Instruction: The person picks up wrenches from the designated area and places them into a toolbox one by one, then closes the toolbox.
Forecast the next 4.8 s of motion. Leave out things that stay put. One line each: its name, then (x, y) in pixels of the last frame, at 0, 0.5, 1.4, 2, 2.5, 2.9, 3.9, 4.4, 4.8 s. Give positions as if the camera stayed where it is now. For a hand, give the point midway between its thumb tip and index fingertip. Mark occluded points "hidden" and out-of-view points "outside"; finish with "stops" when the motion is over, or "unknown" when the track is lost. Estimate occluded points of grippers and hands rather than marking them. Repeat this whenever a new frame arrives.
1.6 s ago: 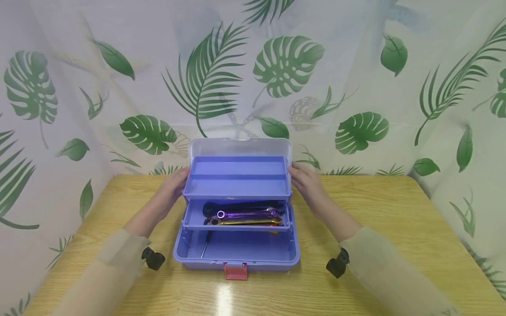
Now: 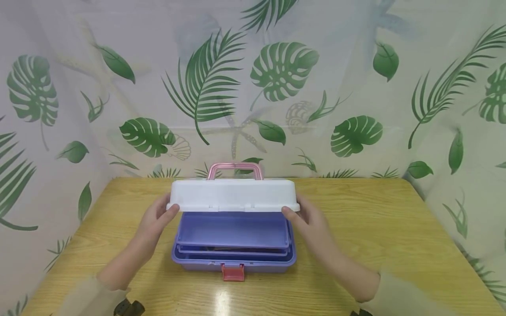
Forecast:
left hand: (192, 194) (196, 207) (198, 225) (199, 227) (200, 229) (201, 230) (230, 245) stops
right hand: (292, 194) (290, 210) (288, 231) (289, 233) (290, 234) (284, 235) (254, 246) (252, 244) (250, 245)

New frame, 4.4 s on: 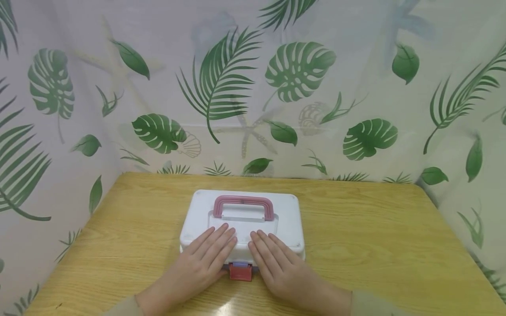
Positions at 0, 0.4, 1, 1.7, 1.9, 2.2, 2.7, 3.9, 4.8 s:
left hand: (242, 247) (243, 245) (243, 246) (242, 243) (241, 241) (241, 244) (242, 244) (242, 237) (241, 235)

